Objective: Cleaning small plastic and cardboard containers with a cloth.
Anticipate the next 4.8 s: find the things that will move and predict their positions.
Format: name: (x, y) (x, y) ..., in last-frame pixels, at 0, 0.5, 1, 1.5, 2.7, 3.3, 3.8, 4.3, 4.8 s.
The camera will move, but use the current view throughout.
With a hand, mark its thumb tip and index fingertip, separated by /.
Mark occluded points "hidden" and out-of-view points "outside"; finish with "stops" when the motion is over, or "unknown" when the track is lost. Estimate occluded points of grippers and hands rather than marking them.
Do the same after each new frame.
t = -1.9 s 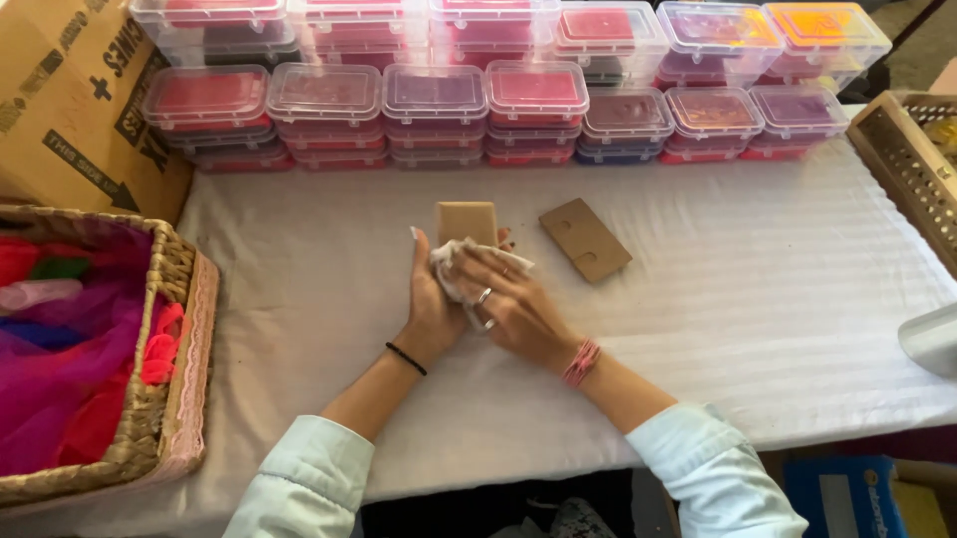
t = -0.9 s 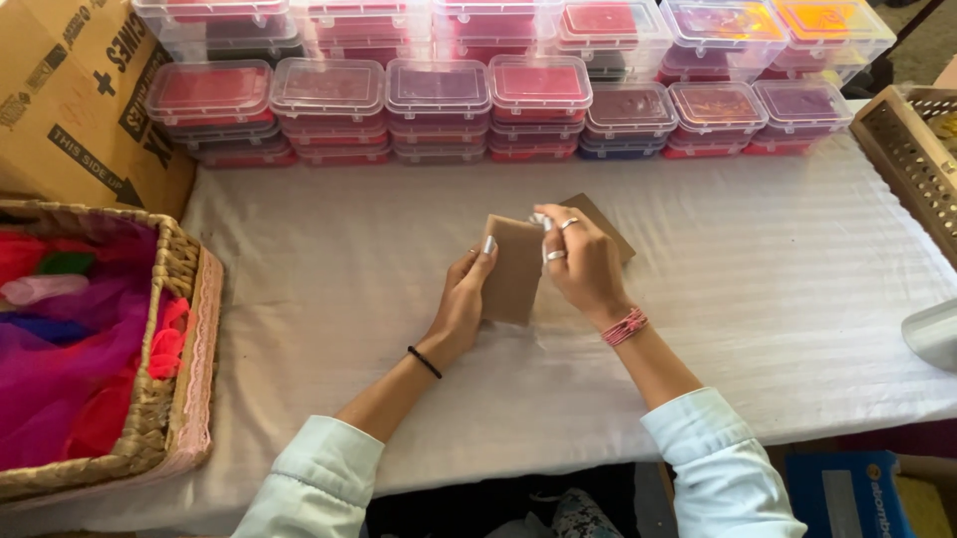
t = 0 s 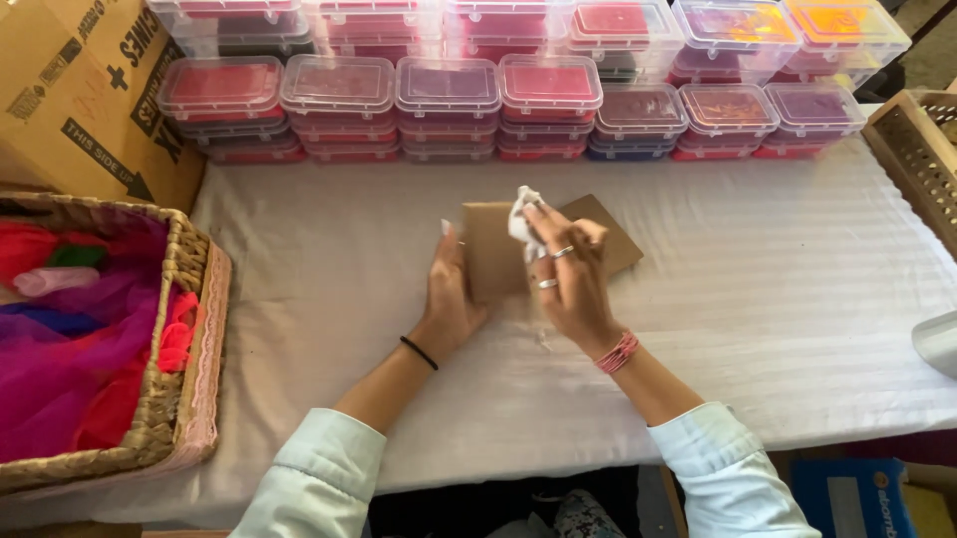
white cleaning cloth: (525, 218) (502, 255) (492, 263) (482, 266) (555, 207) (539, 229) (509, 227) (552, 201) (514, 222)
brown folded cardboard holder: (495, 251) (478, 240) (480, 234) (491, 229) (519, 274) (517, 274) (489, 263) (495, 249) (485, 249)
left hand: (444, 226)/(499, 223) (449, 229)/(494, 223) (447, 227)/(500, 227) (421, 226)/(512, 235) (510, 252)/(532, 247) (495, 247)/(518, 251) (473, 239)/(495, 238) (463, 236)/(486, 231) (469, 238)/(490, 230)
right hand: (542, 255)/(526, 216) (520, 280)/(501, 263) (510, 287)/(499, 276) (488, 309)/(472, 283) (566, 226)/(562, 197) (549, 237)/(548, 227) (518, 266)/(503, 242) (565, 238)/(563, 201) (525, 285)/(506, 251)

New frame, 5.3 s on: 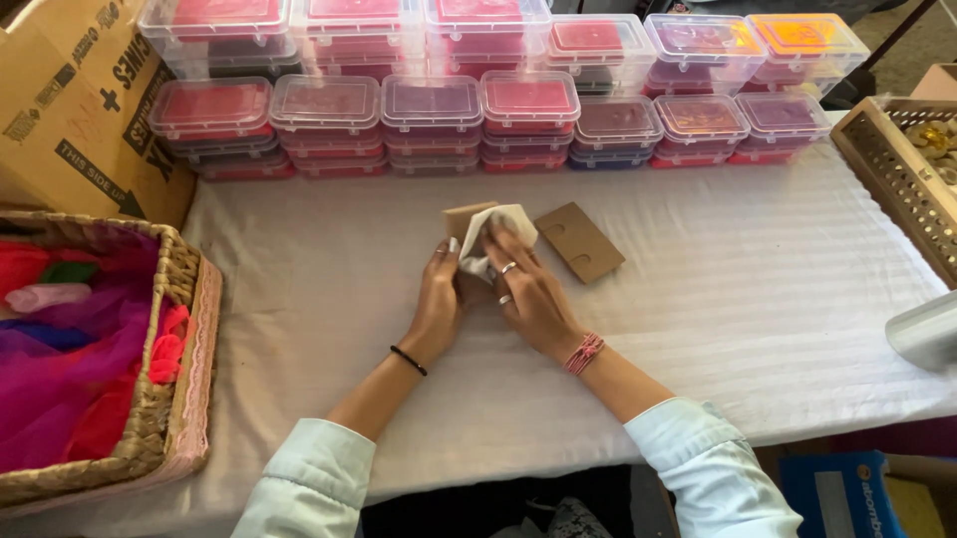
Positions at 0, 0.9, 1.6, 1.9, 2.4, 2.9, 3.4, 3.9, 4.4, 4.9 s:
white cleaning cloth: (490, 233) (531, 236) (478, 246) (500, 238) (546, 227) (474, 253) (501, 224) (559, 240) (591, 254) (580, 253)
brown folded cardboard holder: (462, 232) (483, 236) (496, 238) (478, 241) (480, 241) (453, 247) (474, 285) (463, 251) (482, 261) (478, 264)
brown folded cardboard holder: (579, 242) (579, 242) (579, 242) (579, 242) (579, 242) (579, 242) (579, 242) (579, 242) (569, 239) (519, 229)
left hand: (451, 246)/(470, 239) (449, 236)/(460, 222) (435, 241)/(467, 230) (444, 239)/(479, 230) (420, 237)/(456, 230) (414, 231)/(481, 233) (452, 251)/(484, 243) (428, 234)/(479, 228) (463, 250)/(490, 230) (459, 245)/(494, 236)
right hand: (501, 285)/(479, 238) (530, 242)/(526, 219) (502, 293)/(465, 273) (520, 285)/(487, 251) (554, 227)/(546, 207) (489, 296)/(468, 267) (516, 278)/(486, 239) (570, 236)/(564, 240) (572, 249)/(600, 223) (552, 233)/(559, 220)

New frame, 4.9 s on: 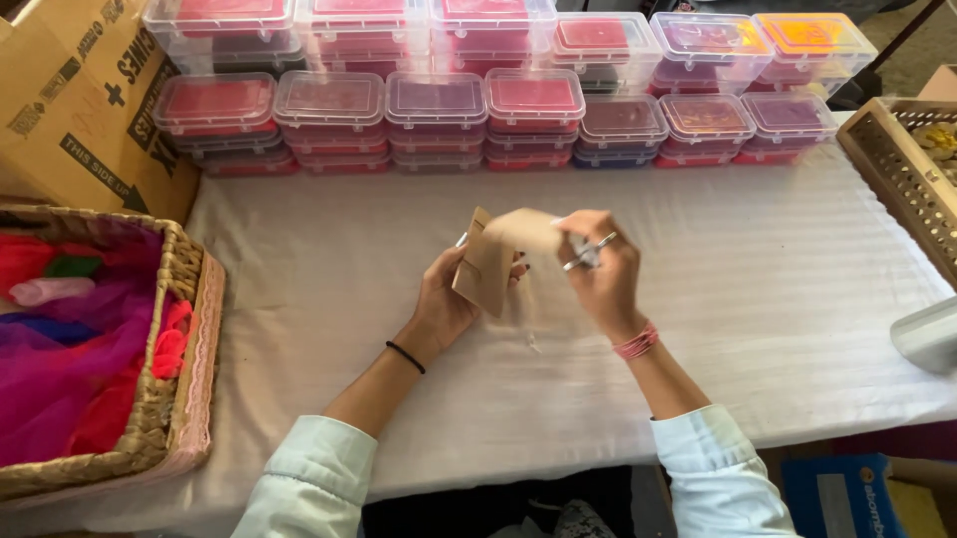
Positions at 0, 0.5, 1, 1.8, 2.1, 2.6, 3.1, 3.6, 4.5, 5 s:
white cleaning cloth: (585, 254) (554, 275) (534, 297) (525, 311) (525, 308) (523, 304) (518, 298) (521, 296) (565, 234) (504, 272)
brown folded cardboard holder: (481, 265) (469, 254) (479, 270) (492, 291) (498, 283) (497, 273) (495, 267) (495, 265) (499, 280) (450, 238)
brown folded cardboard holder: (526, 232) (494, 256) (514, 264) (501, 284) (509, 279) (536, 265) (511, 262) (531, 252) (517, 269) (458, 235)
left hand: (462, 245)/(498, 236) (457, 245)/(485, 239) (498, 268)/(516, 259) (477, 255)/(516, 256) (482, 251)/(496, 231) unknown
right hand: (556, 234)/(564, 221) (524, 266)/(517, 251) (497, 333)/(522, 214) (492, 343)/(504, 229) (499, 328)/(512, 225) (505, 315)/(510, 219) (501, 313)/(509, 212) (500, 312)/(512, 211) (574, 253)/(595, 199) (533, 273)/(512, 258)

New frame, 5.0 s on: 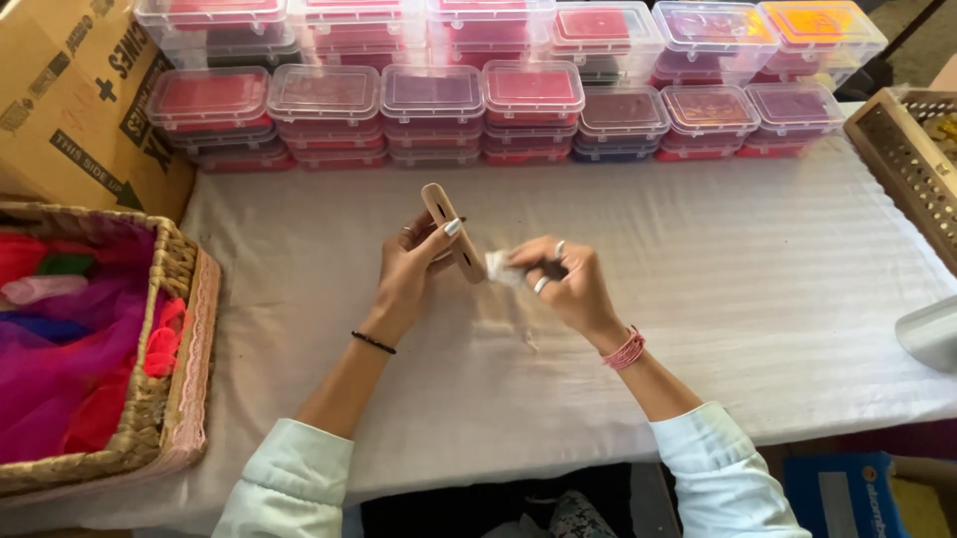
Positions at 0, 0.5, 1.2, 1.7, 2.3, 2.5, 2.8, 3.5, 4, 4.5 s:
white cleaning cloth: (505, 267) (498, 230) (506, 236) (505, 239) (493, 254) (511, 249) (518, 229) (569, 255) (506, 235) (570, 203)
brown folded cardboard holder: (452, 233) (491, 274) (495, 274) (479, 248) (461, 242) (447, 238) (457, 240) (510, 240) (492, 222) (501, 235)
brown folded cardboard holder: (458, 232) hidden hidden (483, 246) (464, 239) (452, 235) (461, 237) (510, 235) (492, 218) (501, 231)
left hand: (450, 226)/(451, 214) (512, 281)/(484, 211) (518, 297)/(494, 235) (483, 250)/(445, 189) (444, 232)/(463, 236) (417, 223)/(447, 230) (426, 228)/(441, 228) (476, 245)/(488, 239) (461, 238)/(475, 242) (468, 239)/(478, 241)
right hand: (535, 269)/(514, 254) (520, 271)/(496, 255) (524, 260)/(509, 243) (529, 257)/(523, 223) (514, 290)/(502, 278) (524, 269)/(523, 261) (517, 267)/(523, 230) (562, 229)/(559, 212) (522, 277)/(490, 263) (589, 223)/(572, 200)

